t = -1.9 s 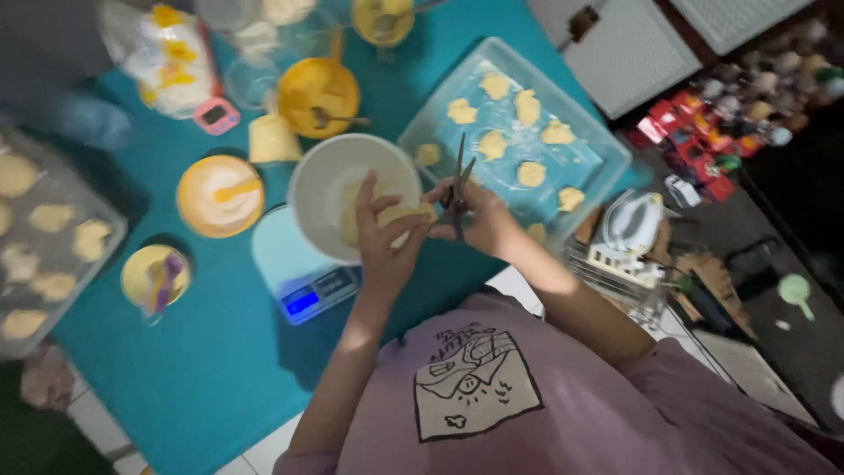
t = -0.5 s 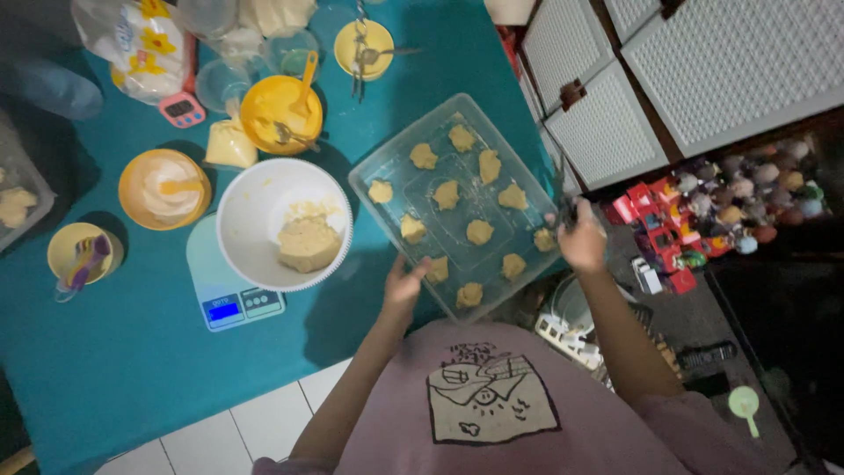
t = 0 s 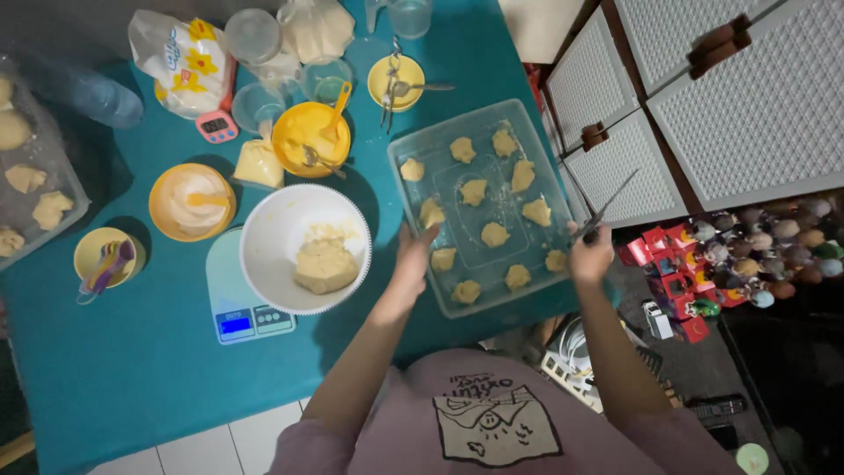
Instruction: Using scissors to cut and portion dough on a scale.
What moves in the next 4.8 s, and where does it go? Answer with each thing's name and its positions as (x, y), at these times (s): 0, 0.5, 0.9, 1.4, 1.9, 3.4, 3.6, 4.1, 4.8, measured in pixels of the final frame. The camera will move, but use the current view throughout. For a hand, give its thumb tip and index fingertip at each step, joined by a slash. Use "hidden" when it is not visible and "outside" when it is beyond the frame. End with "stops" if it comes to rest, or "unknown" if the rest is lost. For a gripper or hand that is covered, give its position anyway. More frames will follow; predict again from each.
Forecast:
black-handled scissors: (601, 215) (614, 197) (620, 188) (612, 177) (602, 177) (590, 150) (561, 130) (262, 220) (72, 317)
clear tray of rough dough pieces: (484, 208) (496, 198) (497, 193) (494, 175) (493, 175) (483, 154) (465, 140) (462, 118) (462, 118)
small yellow bowl: (396, 82) (412, 56) (407, 54) (397, 65) (385, 71) (371, 34) (289, 92) (9, 361) outside
metal mixer dough hooks: (390, 90) (409, 45) (402, 34) (393, 51) (384, 60) (379, 55) (309, 110) (125, 329) (118, 353)
bunch of colorful measuring spoons: (105, 269) (105, 269) (105, 269) (105, 269) (105, 269) (105, 269) (105, 269) (105, 269) (76, 325)
white mixing bowl with dough: (306, 248) (306, 248) (306, 248) (306, 248) (306, 248) (306, 248) (306, 248) (303, 252) (280, 245)
left hand: (434, 225)/(421, 212) (394, 75)/(388, 74) (383, 65)/(380, 65) (384, 68)/(384, 71) (379, 82)/(377, 90) (348, 61)/(355, 71) (276, 119)/(269, 121) (121, 346)/(134, 349) (135, 364)/(146, 351)
right hand: (572, 222)/(591, 227) (594, 211)/(604, 209) (587, 198)/(610, 200) (579, 186)/(601, 191) (579, 189)/(590, 194) (563, 162)/(576, 167) (543, 155)/(570, 140) (255, 245)/(262, 222) (92, 306)/(68, 300)

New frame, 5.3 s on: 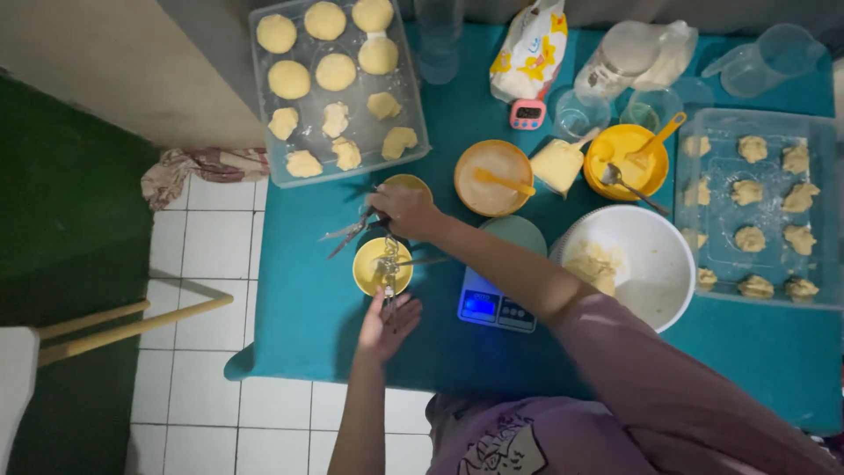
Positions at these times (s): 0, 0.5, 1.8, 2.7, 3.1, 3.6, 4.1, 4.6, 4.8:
black-handled scissors: (365, 215) (524, 142) (409, 247) (406, 221) (420, 225) (413, 236) (411, 236) (459, 176) (452, 178)
small yellow bowl: (382, 267) (382, 267) (382, 267) (382, 267) (382, 267) (382, 267) (382, 267) (425, 199) (419, 195)
metal mixer dough hooks: (389, 270) (415, 258) (408, 267) (400, 264) (394, 269) (387, 276) (389, 281) (416, 220) (410, 214)
bunch of colorful measuring spoons: (351, 234) (501, 171) (512, 174) stops
left hand: (377, 290)/(406, 300) (405, 274)/(429, 251) (388, 283)/(420, 273) (404, 281)/(414, 290) (397, 289)/(407, 301) (393, 308)/(403, 321) (395, 318)/(405, 331) (416, 249)/(427, 260) (417, 226)/(425, 236)
right hand: (380, 219)/(369, 205) (504, 154)/(519, 141) (427, 243)/(418, 231) (422, 225)/(421, 211) (428, 234)/(430, 221) (410, 253)/(417, 245) (412, 255)/(416, 238) (455, 192)/(461, 184) (450, 200)/(459, 189)

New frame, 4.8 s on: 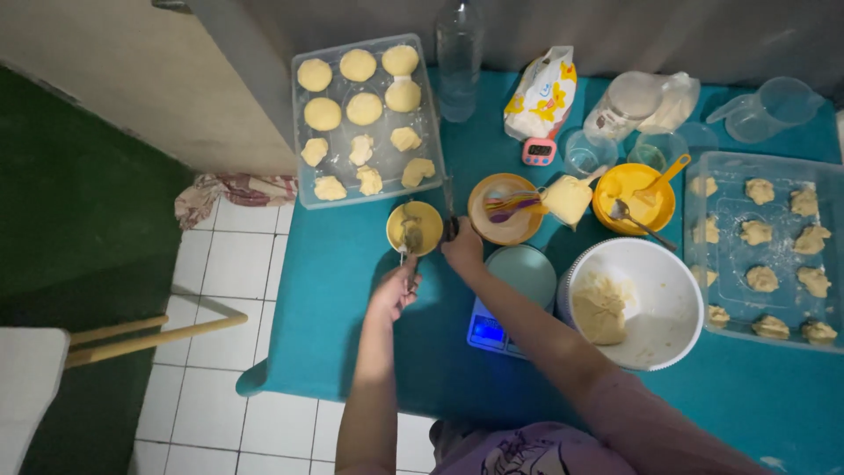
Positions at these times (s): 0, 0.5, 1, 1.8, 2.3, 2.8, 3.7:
black-handled scissors: (450, 214) (468, 236) (716, 373) (626, 388) stops
left hand: (413, 258)/(421, 268) (350, 270)/(380, 277) (447, 256)/(412, 233) outside outside outside outside
right hand: (446, 235)/(455, 224) (450, 267)/(464, 264) (699, 387)/(711, 383) outside outside outside outside

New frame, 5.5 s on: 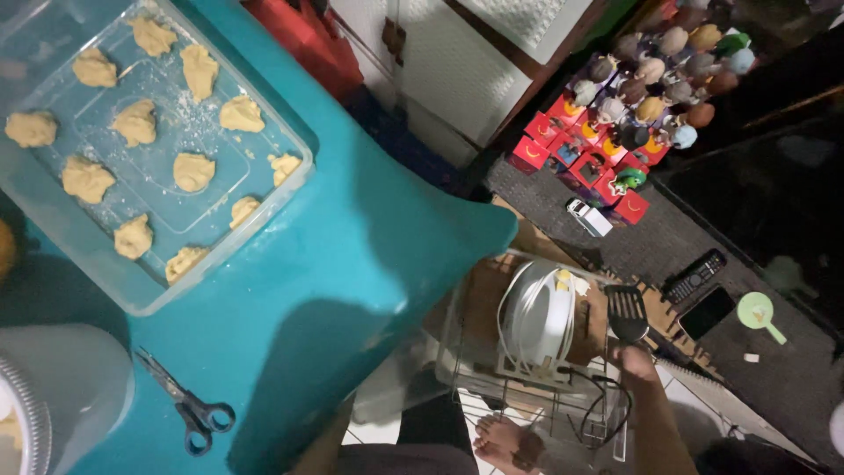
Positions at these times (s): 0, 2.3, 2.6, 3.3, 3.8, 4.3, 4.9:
clear tray of rough dough pieces: (145, 142) (145, 142) (145, 142) (145, 142) (145, 142) (145, 142) (160, 179)
empty clear plastic tray: (422, 363) hidden hidden outside (324, 371) (297, 336) (384, 296)
left hand: (390, 451)/(403, 433) outside outside outside (220, 465)/(236, 423) (184, 456)/(172, 434) (105, 352)/(118, 346)

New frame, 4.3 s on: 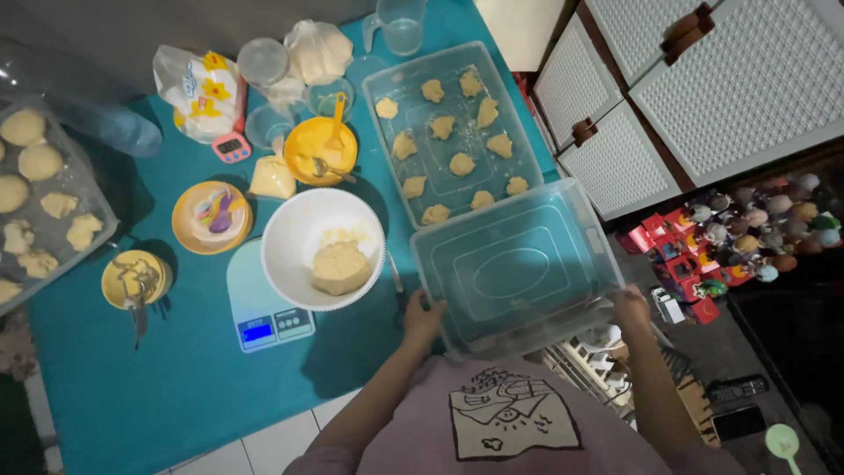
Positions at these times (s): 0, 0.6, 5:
clear tray of rough dough pieces: (451, 137) (452, 143) (491, 80)
empty clear plastic tray: (520, 270) (545, 277) (543, 290)
left hand: (443, 304)/(428, 291) (422, 226)/(411, 228) (517, 161)/(515, 162)
right hand: (614, 291)/(610, 283) (642, 293)/(635, 287) (627, 329)/(630, 313)

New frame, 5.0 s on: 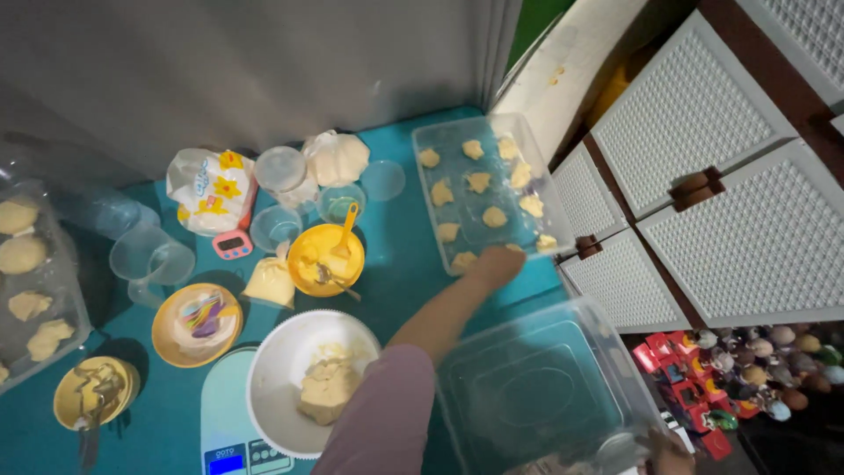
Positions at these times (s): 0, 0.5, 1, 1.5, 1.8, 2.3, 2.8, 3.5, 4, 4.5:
black-handled scissors: hidden hidden hidden (406, 426) (406, 426) (402, 424) (431, 412) (402, 362) (358, 365) (349, 360)
clear tray of rough dough pieces: (489, 191) (463, 177) (430, 194) stops
empty clear plastic tray: (547, 402) (512, 339) (492, 338) (462, 347) stops
left hand: (516, 266)/(513, 267) (477, 248)/(476, 245) (551, 365)/(553, 335) (458, 424)/(462, 385) outside/(431, 469) outside (354, 390)/(335, 357) (328, 375)/(329, 361) (322, 375)/(319, 367) (305, 385)/(305, 370)
right hand: (643, 456)/(645, 437) (608, 365)/(605, 370) (521, 311)/(522, 284) (344, 391)/(337, 369) (334, 406)/(335, 387) (377, 463)/(382, 454) (431, 437)/(436, 422) (419, 388)/(391, 349) (366, 374)/(355, 360) (366, 372)/(357, 354)

